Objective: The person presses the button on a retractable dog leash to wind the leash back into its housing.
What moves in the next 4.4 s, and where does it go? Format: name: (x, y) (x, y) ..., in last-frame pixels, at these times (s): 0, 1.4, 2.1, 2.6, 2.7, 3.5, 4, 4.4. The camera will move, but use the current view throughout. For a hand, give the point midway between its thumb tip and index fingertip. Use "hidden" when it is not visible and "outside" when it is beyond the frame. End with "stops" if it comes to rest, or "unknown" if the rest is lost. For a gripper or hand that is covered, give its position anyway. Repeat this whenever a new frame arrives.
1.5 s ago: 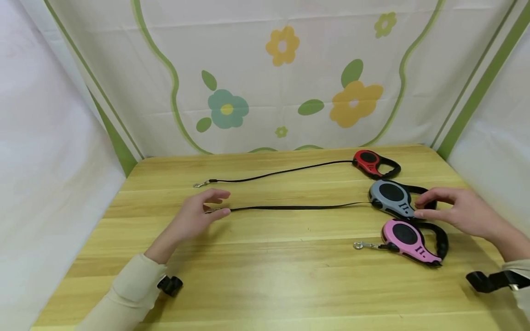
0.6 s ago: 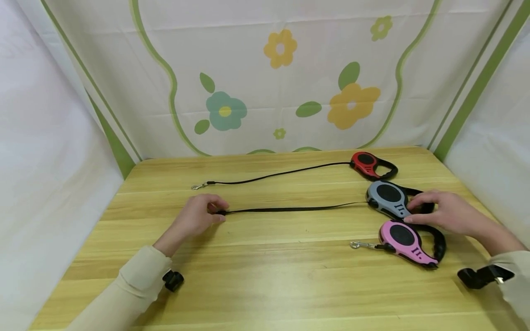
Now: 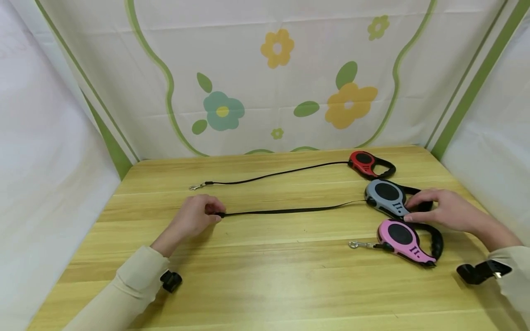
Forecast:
grey retractable dog leash: (391, 196) (391, 196) (391, 193) (390, 193) (391, 193) (392, 192) (389, 178) (393, 151)
left hand: (221, 217) (221, 216) (221, 218) (221, 219) (221, 219) (218, 215) (204, 194) (194, 180)
right hand: (409, 215) (408, 214) (405, 214) (406, 216) (405, 214) (412, 213) (408, 205) (408, 183)

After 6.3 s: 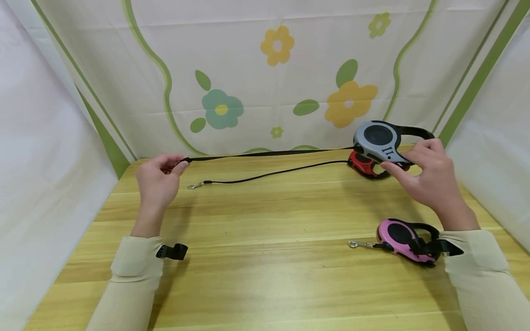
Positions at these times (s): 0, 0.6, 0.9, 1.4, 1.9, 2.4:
grey retractable dog leash: (384, 143) (385, 143) (385, 143) (381, 144) (377, 145) (373, 146)
left hand: (184, 159) (190, 160) (193, 161) (199, 162) (203, 163) (208, 164)
right hand: (396, 165) (397, 165) (398, 164) (393, 162) (390, 162) (385, 164)

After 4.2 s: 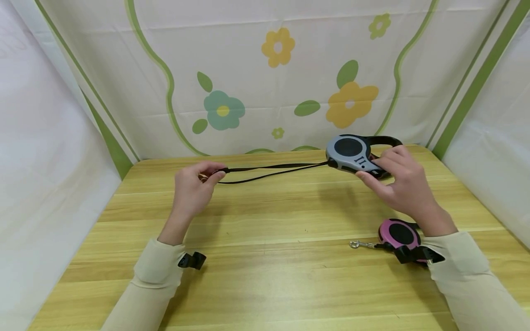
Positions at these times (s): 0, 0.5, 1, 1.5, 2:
left hand: (224, 171) (225, 171) (229, 171) (232, 172) (236, 174)

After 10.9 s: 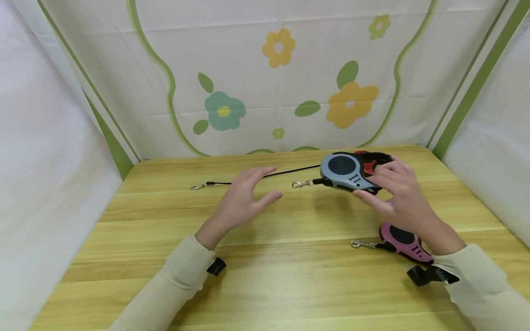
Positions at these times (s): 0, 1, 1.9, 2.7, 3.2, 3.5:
grey retractable dog leash: (348, 172) (389, 188) (391, 195) stops
left hand: (279, 181) (302, 204) (298, 200) (249, 174) (233, 169) (229, 170)
right hand: (364, 193) (404, 201) (400, 174) (369, 156) stops

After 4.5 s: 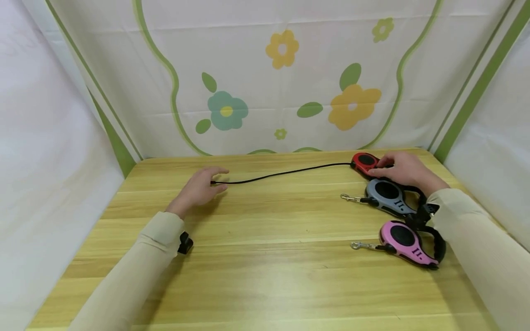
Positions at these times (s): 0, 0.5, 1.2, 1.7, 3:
red retractable dog leash: (369, 164) (369, 164) (368, 164) (369, 164) (386, 150)
left hand: (226, 179) (223, 186) (218, 185) (216, 183) (210, 164)
right hand: (375, 170) (374, 175) (377, 178) (375, 179) (392, 161)

